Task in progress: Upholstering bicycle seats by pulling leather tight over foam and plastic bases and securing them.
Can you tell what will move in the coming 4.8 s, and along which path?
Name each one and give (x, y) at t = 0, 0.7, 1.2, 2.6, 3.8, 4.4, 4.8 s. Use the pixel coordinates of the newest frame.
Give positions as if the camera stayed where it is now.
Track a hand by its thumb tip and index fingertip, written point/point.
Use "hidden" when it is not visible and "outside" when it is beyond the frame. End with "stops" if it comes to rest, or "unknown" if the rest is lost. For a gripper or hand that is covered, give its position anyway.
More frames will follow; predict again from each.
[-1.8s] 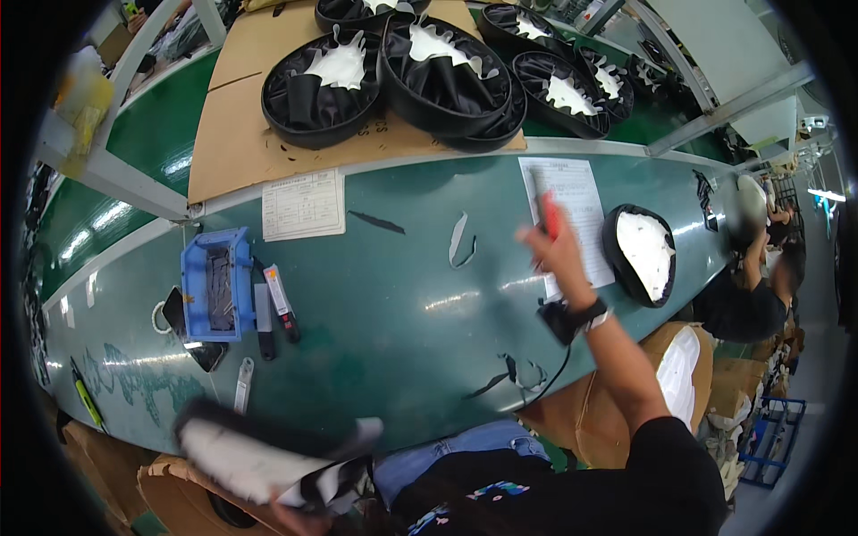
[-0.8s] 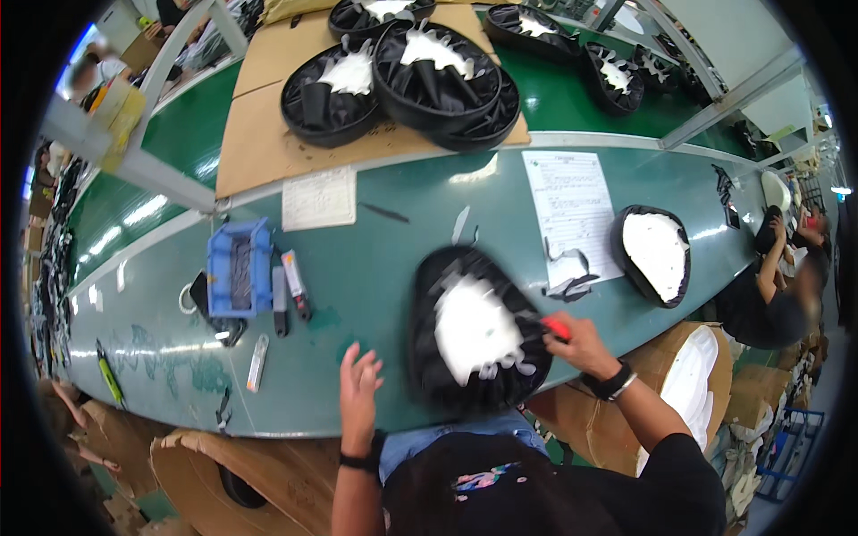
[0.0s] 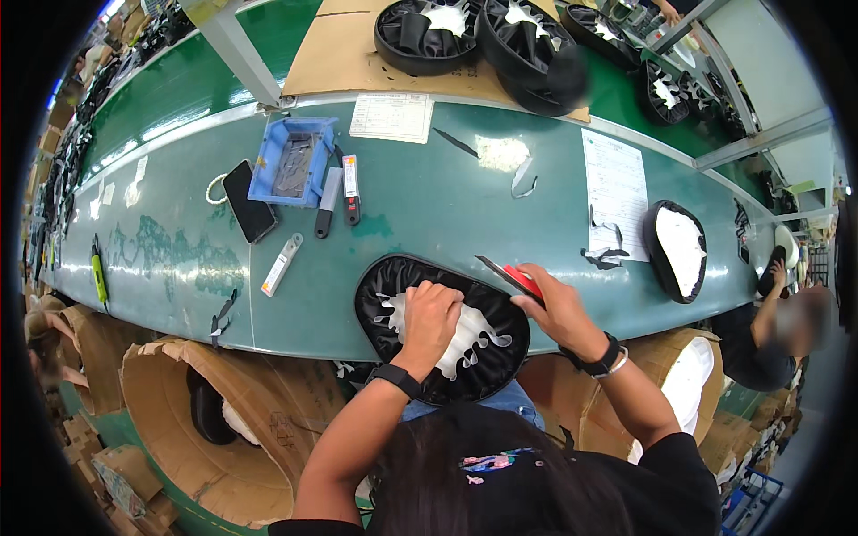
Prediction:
red utility knife: (516, 279) (531, 292) (542, 304) (538, 315) (513, 317) (498, 250) (509, 239)
black leather bicycle seat with white base: (442, 328) (445, 320) (455, 313) (453, 292) (431, 268) (453, 280) (445, 240)
left hand: (461, 303)/(459, 299) (465, 301)/(465, 300) (468, 300)/(459, 296) (503, 277)/(484, 282) (460, 271)/(435, 273) (470, 314)/(454, 321) (445, 279)/(435, 288)
right hand: (512, 304)/(515, 270) (541, 311)/(514, 283) (550, 322)/(523, 293) (534, 336)/(521, 297) (524, 345)/(518, 304) (519, 263)/(478, 247) (525, 254)/(495, 231)

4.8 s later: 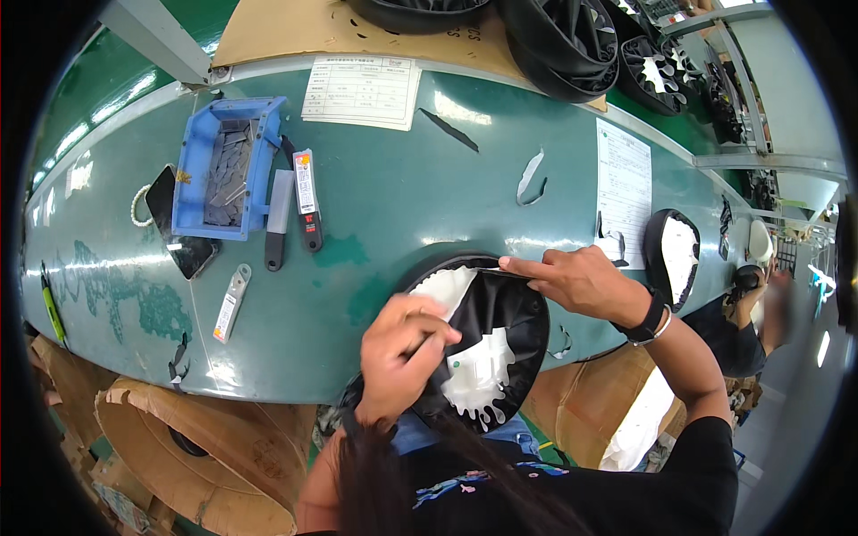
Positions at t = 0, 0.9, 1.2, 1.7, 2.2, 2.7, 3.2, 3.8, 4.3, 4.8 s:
red utility knife: (516, 271) (545, 334) (526, 378) (494, 283) (523, 339) (538, 353) (523, 364) (533, 275) (527, 373) (587, 229)
black leather bicycle seat with white base: (466, 342) (483, 322) (460, 333) (440, 357) (432, 357) (439, 352) (445, 346) (458, 349) (478, 319) (325, 330)
black and white leather strip: hidden (360, 363) (336, 376) hidden hidden hidden (464, 372) (446, 376) (364, 350) (364, 417)
left hand: (445, 341)/(433, 352) (246, 370)/(250, 366) (197, 315)/(207, 327) (477, 354)/(465, 347) (484, 348)/(469, 363) (510, 355)/(500, 361) (493, 306)/(465, 310) (484, 278)/(469, 280) (250, 341)/(265, 331) (273, 367)/(263, 365)
right hand: (534, 287)/(501, 262) (549, 359)/(549, 317) (529, 399)/(542, 361) (497, 321)/(502, 262) (534, 357)/(509, 331) (538, 371)/(538, 340) (521, 383)/(540, 345) (547, 294)/(508, 273) (523, 399)/(536, 359) (567, 245)/(577, 211)

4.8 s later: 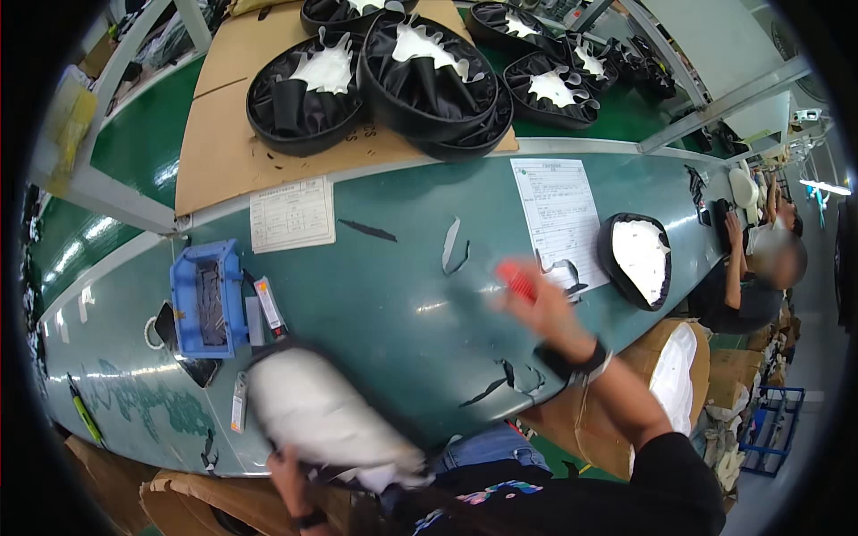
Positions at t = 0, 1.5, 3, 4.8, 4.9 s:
red utility knife: (516, 279) (479, 389) (501, 423) (491, 453) (491, 456)
black leather bicycle seat with white base: (551, 90) (406, 415) (398, 416) (415, 407) (414, 408)
left hand: (289, 444)/(283, 444) (427, 395)/(414, 409) (433, 409)/(425, 420) (253, 383)/(258, 388) (243, 388)/(248, 391)
right hand: (499, 300)/(503, 264) (480, 415)/(474, 384) (510, 442)/(504, 414) (497, 474)/(496, 439) (499, 478)/(498, 442)

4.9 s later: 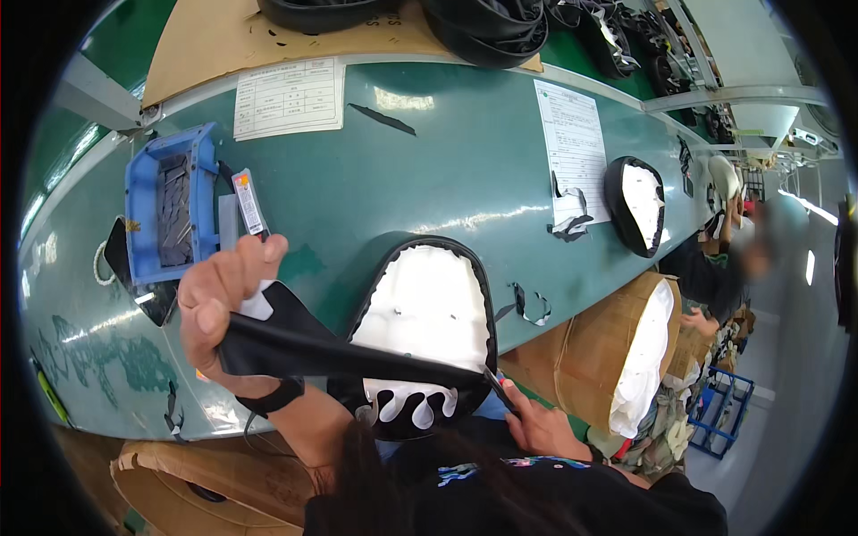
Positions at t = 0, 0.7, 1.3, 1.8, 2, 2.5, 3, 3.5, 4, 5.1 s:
red utility knife: (501, 391) (429, 243) (534, 319) (520, 300) (513, 350) (514, 297) (518, 303) (512, 334) (483, 256) (516, 366)
black leather bicycle seat with white base: (422, 335) (419, 350) (420, 349) (407, 339) (406, 343) (397, 333) (408, 314) (411, 315) (437, 342) (440, 318)
black and white leather strip: (311, 350) (391, 387) (410, 389) (362, 334) (371, 332) (353, 328) (333, 309) (387, 279) (438, 320) (245, 324)
left hand: (225, 307)/(230, 314) (435, 343)/(418, 327) (464, 346)/(448, 364) (497, 303)/(482, 301) (514, 307)/(490, 315) (471, 316)/(443, 313) (486, 294)/(470, 285) (471, 274)/(433, 273) (434, 292)/(419, 297) (179, 312)/(181, 299)
right hand: (509, 416)/(510, 375) (445, 282)/(423, 232) (540, 337)/(516, 309) (519, 325)/(513, 289) (513, 370)/(520, 330) (516, 325)/(509, 288) (526, 328)/(523, 290) (508, 357)/(519, 316) (510, 270)/(481, 244) (513, 382)/(528, 342)

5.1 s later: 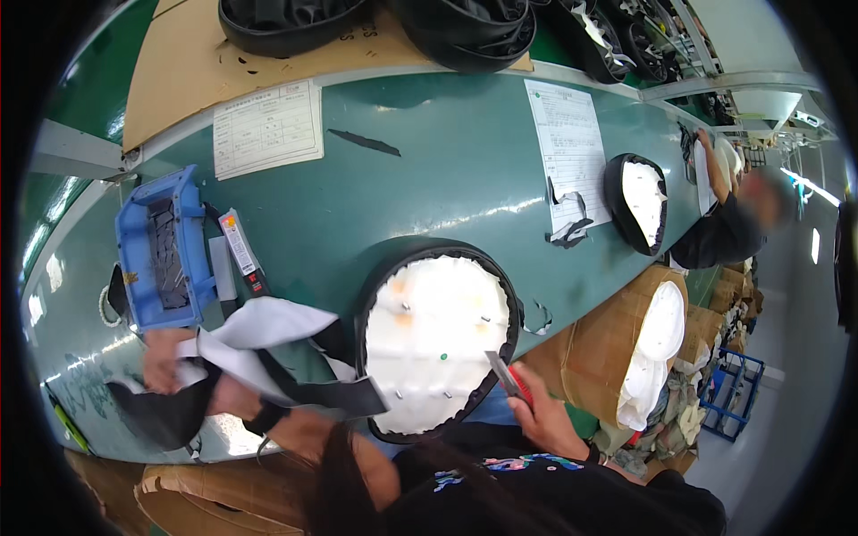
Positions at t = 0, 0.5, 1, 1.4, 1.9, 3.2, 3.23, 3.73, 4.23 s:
red utility knife: (513, 382) (578, 126) (598, 69) (628, 204) (440, 289) (495, 332) (494, 333) (495, 330) (505, 350)
black leather bicycle seat with white base: (437, 338) (259, 450) hidden hidden hidden hidden hidden hidden hidden
black leather bicycle seat with white base: (590, 40) (590, 40) (590, 37) (563, 186) (418, 392) (399, 390) (398, 388) (390, 375) (384, 384)
black and white leather strip: (248, 364) (286, 404) hidden hidden hidden hidden hidden hidden hidden
left hand: (186, 360)/(186, 347) (270, 456)/(268, 446) (288, 492)/(270, 492) (345, 433)/(349, 436) (385, 377)/(369, 376) (442, 353)/(441, 351) (441, 351)/(439, 349) (444, 342)/(441, 326) (443, 340)/(419, 352)
right hand: (511, 397)/(525, 357) (558, 135)/(562, 127) (590, 56)/(589, 58) (608, 216)/(607, 198) (439, 326)/(438, 290) (517, 350)/(488, 324) (515, 352)/(486, 325) (511, 352)/(490, 317) (516, 371)/(491, 341)

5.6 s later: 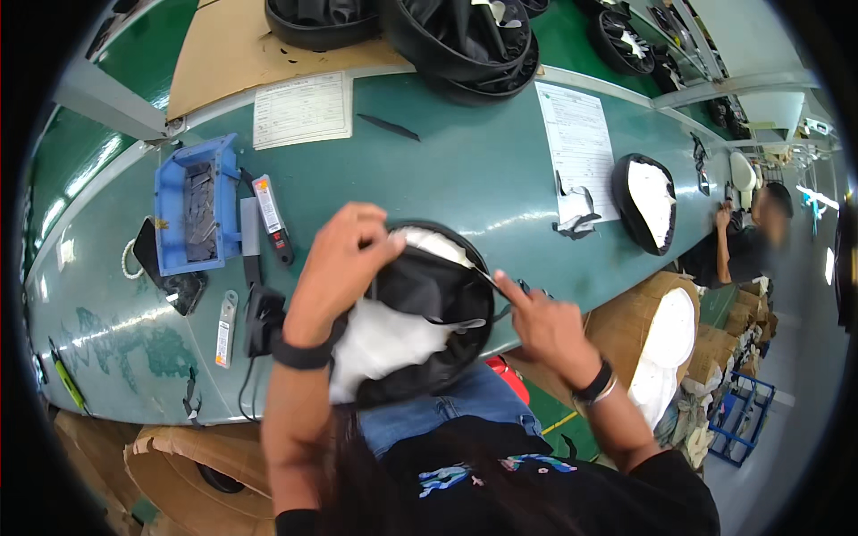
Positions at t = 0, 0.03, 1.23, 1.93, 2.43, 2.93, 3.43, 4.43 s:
red utility knife: (503, 288) (502, 279) (512, 315) (482, 245) (503, 289) (524, 337) (497, 286) (487, 299)
black leather bicycle seat with white base: (409, 315) (413, 324) (424, 319) (398, 307) (413, 357) (409, 357) (385, 334) (367, 328)
left hand: (397, 241)/(374, 252) (394, 251)/(372, 262) (429, 242)/(410, 251) (364, 335)/(366, 325) (461, 325)/(448, 321) (449, 374)/(430, 378) (467, 283)/(449, 289) (375, 249)/(363, 265)
right hand: (516, 318)/(501, 279) (519, 306)/(498, 271) (518, 339)/(512, 293) (471, 284)/(483, 226) (508, 306)/(495, 267) (532, 361)/(510, 331) (507, 304)/(488, 272) (500, 316)/(485, 277)

